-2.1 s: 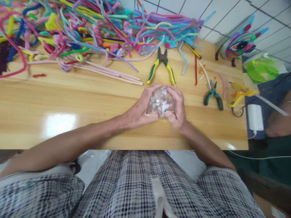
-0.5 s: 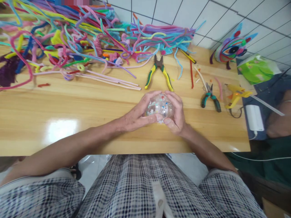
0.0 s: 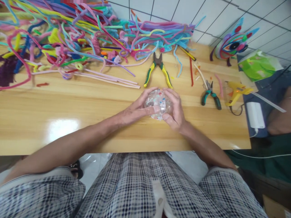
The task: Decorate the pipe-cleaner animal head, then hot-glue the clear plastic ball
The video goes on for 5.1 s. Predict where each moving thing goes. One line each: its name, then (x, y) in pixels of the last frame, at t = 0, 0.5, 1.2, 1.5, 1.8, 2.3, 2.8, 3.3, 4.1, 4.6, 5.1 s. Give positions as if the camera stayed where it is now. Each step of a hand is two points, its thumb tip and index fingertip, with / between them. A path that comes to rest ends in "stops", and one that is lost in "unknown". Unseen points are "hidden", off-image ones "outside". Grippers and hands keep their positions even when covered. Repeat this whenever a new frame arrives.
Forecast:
left hand: (157, 111)/(161, 88) (157, 118)/(161, 89) (158, 115)/(160, 88) (157, 113)/(159, 90) (159, 113)/(160, 89) (156, 112)/(158, 89) (157, 112)/(160, 89) (157, 114)/(160, 90) (157, 117)/(160, 88) (157, 116)/(160, 89) (160, 123)/(159, 88)
right hand: (162, 118)/(164, 92) (161, 121)/(167, 93) (156, 118)/(162, 91) (155, 117)/(160, 91) (155, 117)/(160, 92) (156, 115)/(158, 90) (158, 114)/(161, 90) (158, 115)/(159, 92) (158, 116)/(158, 94) (158, 116)/(159, 94) (155, 120)/(157, 93)

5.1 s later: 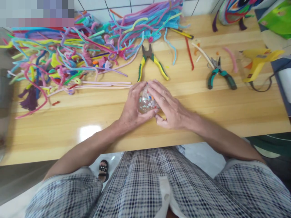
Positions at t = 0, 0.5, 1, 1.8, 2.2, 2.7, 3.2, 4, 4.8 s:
clear plastic ball: (148, 99) (153, 101) (153, 101) (156, 101) (156, 101) (155, 101) (155, 100) (157, 101) (153, 100)
left hand: (158, 118)/(148, 83) (161, 119)/(153, 87) (160, 111)/(155, 87) (162, 115)/(160, 90) (162, 113)/(161, 91) (164, 116)/(160, 89) (161, 111)/(157, 88) (162, 112)/(163, 94) (161, 112)/(155, 87)
right hand: (151, 117)/(144, 90) (159, 106)/(149, 86) (160, 106)/(150, 88) (160, 108)/(154, 91) (161, 109)/(155, 88) (157, 110)/(154, 88) (155, 110)/(154, 86) (158, 106)/(155, 86) (156, 99)/(150, 83)

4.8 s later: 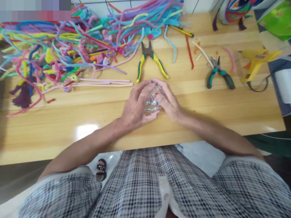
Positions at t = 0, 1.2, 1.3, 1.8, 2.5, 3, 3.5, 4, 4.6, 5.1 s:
clear plastic ball: (152, 99) (150, 100) (151, 101) (152, 105) (155, 101) (153, 101) (152, 98) (152, 97) (150, 97) (148, 96)
left hand: (161, 111)/(155, 86) (157, 123)/(143, 81) (158, 122)/(145, 80) (161, 123)/(153, 90) (159, 117)/(153, 86) (160, 120)/(153, 87) (155, 118)/(145, 81) (155, 115)/(145, 84) (153, 110)/(140, 81) (156, 108)/(140, 79)
right hand: (156, 98)/(150, 81) (154, 110)/(151, 85) (154, 111)/(151, 86) (152, 109)/(148, 85) (162, 91)/(153, 82) (159, 95)/(152, 83) (158, 106)/(156, 81) (156, 105)/(153, 81) (166, 101)/(159, 81) (155, 101)/(153, 82)

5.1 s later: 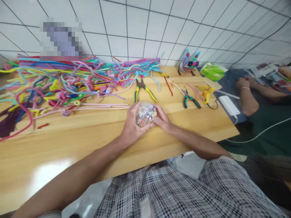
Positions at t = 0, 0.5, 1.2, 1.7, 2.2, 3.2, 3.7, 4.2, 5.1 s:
clear plastic ball: (146, 115) (147, 113) (150, 115) (149, 113) (146, 110) (152, 111) stops
yellow hot glue gun: (206, 91) (206, 91) (207, 91) (217, 77) (172, 108) (169, 96) stops
left hand: (153, 124)/(140, 102) (154, 124)/(140, 101) (152, 123)/(149, 103) (152, 123)/(146, 101) (151, 123)/(142, 100) (150, 119)/(148, 100) (149, 119)/(148, 99) (151, 118)/(146, 99) (147, 116)/(146, 101)
right hand: (153, 118)/(148, 105) (155, 115)/(148, 102) (204, 98)/(212, 96) (198, 86)/(197, 85) (169, 106)/(165, 102) (159, 108)/(165, 105) (161, 106)/(165, 104) (160, 106)/(163, 104) (159, 109)/(163, 105)

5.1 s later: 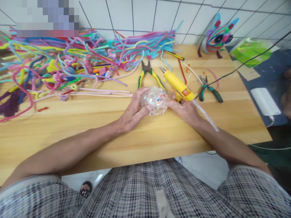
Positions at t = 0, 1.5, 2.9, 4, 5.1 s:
clear plastic ball: (155, 101) (148, 101) (147, 97) (146, 97) (148, 97)
yellow hot glue gun: (179, 86) (174, 108) (170, 110) (169, 106) (167, 110)
left hand: (150, 108)/(151, 89) (157, 117)/(144, 88) (155, 114)/(141, 84) (151, 108)/(142, 83) (153, 108)/(144, 84)
right hand: (166, 101)/(172, 96) (175, 112)/(169, 100) (173, 109)/(168, 97) (172, 108)/(169, 92) (171, 110)/(165, 97)

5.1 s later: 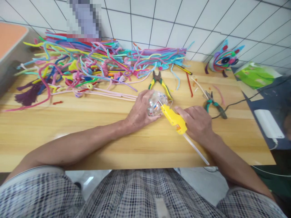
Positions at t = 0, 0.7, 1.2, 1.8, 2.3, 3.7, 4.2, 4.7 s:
yellow hot glue gun: (174, 119) (177, 119) (176, 119) (180, 116) (176, 119) stops
right hand: (177, 119)/(173, 107) (182, 116)/(177, 107) (183, 115)/(176, 107) (182, 117)/(178, 106) (185, 116)/(176, 108) (180, 118)/(174, 109) stops

